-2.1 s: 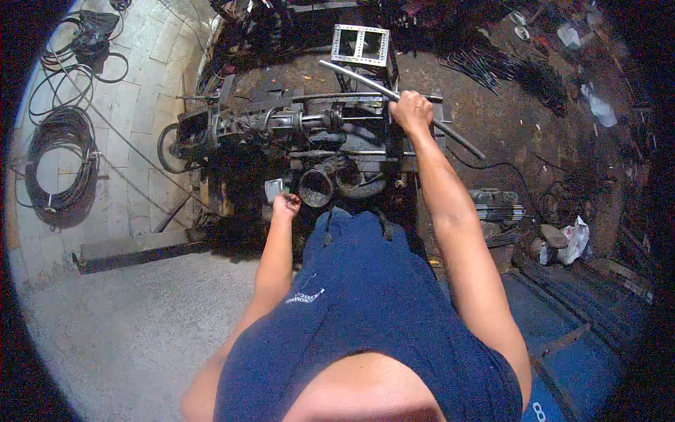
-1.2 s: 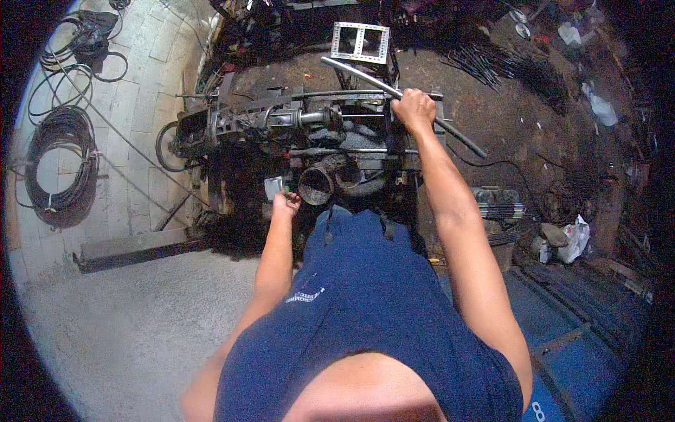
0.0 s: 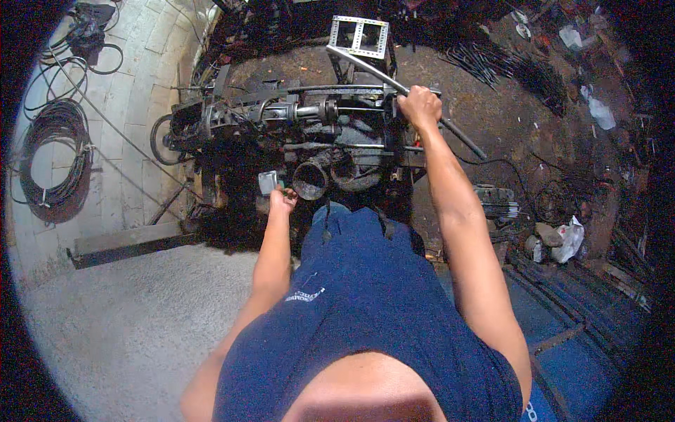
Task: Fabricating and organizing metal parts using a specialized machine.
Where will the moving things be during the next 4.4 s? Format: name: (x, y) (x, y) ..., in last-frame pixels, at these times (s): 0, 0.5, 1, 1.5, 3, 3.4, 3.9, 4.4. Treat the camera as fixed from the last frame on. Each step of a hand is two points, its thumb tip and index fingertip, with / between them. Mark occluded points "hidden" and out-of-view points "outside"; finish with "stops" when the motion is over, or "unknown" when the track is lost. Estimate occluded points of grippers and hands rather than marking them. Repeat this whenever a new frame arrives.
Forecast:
long steel handle bar: (413, 98) (420, 102) (427, 103) (432, 103) (401, 101) (397, 100) (386, 92) (402, 97)
green lever handle: (281, 185) (288, 193) (295, 201) (290, 195) stops
left hand: (279, 185)/(284, 188) (296, 200)/(297, 205) (307, 211)/(300, 212) (257, 195)/(250, 192) (391, 154)/(377, 161) (352, 219)/(347, 226) (319, 222)/(322, 232) (316, 220)/(319, 228)
right hand: (403, 96)/(414, 98) (406, 101)/(421, 103) (411, 103)/(425, 103) (414, 102)/(430, 101) (428, 46)/(423, 49) (346, 107)/(360, 112) (471, 87)/(479, 86) (435, 106)/(437, 90)

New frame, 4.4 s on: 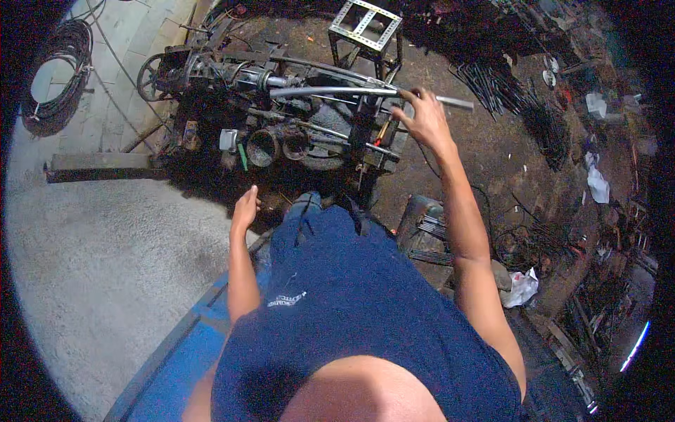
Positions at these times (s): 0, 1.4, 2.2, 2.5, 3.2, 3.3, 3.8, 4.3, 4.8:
thin steel rod: (388, 112) (397, 123) (432, 165) (408, 178) (369, 156) (370, 152) (373, 149) (370, 157) (351, 100)
left hand: (254, 187)/(257, 195) (329, 98)/(326, 78) (336, 79)/(333, 69) (341, 72)/(344, 52) (235, 157)/(232, 149) (235, 154)/(234, 146) (245, 148)/(246, 140) (246, 131)/(255, 126) (204, 74)/(244, 63)
right hand: (396, 109)/(406, 94) (382, 116)/(383, 108) (438, 174)/(440, 165) (412, 186)/(414, 182) (342, 149)/(350, 148) (342, 150)/(350, 149) (349, 154)/(353, 153) (345, 161)/(352, 159) (291, 138)/(300, 129)

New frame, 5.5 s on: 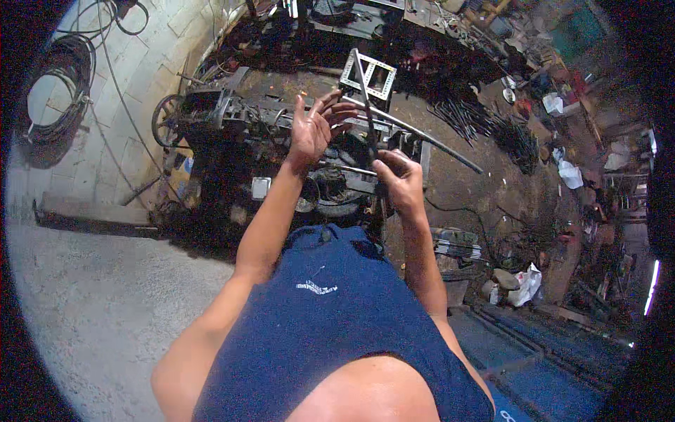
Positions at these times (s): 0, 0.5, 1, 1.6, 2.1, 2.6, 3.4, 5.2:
thin steel rod: (370, 127) (441, 117) (429, 110) (441, 133) (474, 236) (456, 271) (436, 246) (441, 253)
left hand: (297, 94)/(343, 93) (271, 113)/(311, 105) (279, 112)/(320, 105) (296, 118)/(333, 116) (402, 154)/(416, 168) (458, 216)/(449, 225) (447, 230)/(434, 232) (447, 251)/(437, 245)
right hand: (377, 164)/(378, 156) (451, 118)/(448, 108) (454, 114)/(450, 106) (453, 137)/(451, 132) (484, 238)/(483, 237) (465, 269)/(463, 271) (440, 241)/(440, 244) (434, 293)/(433, 294)

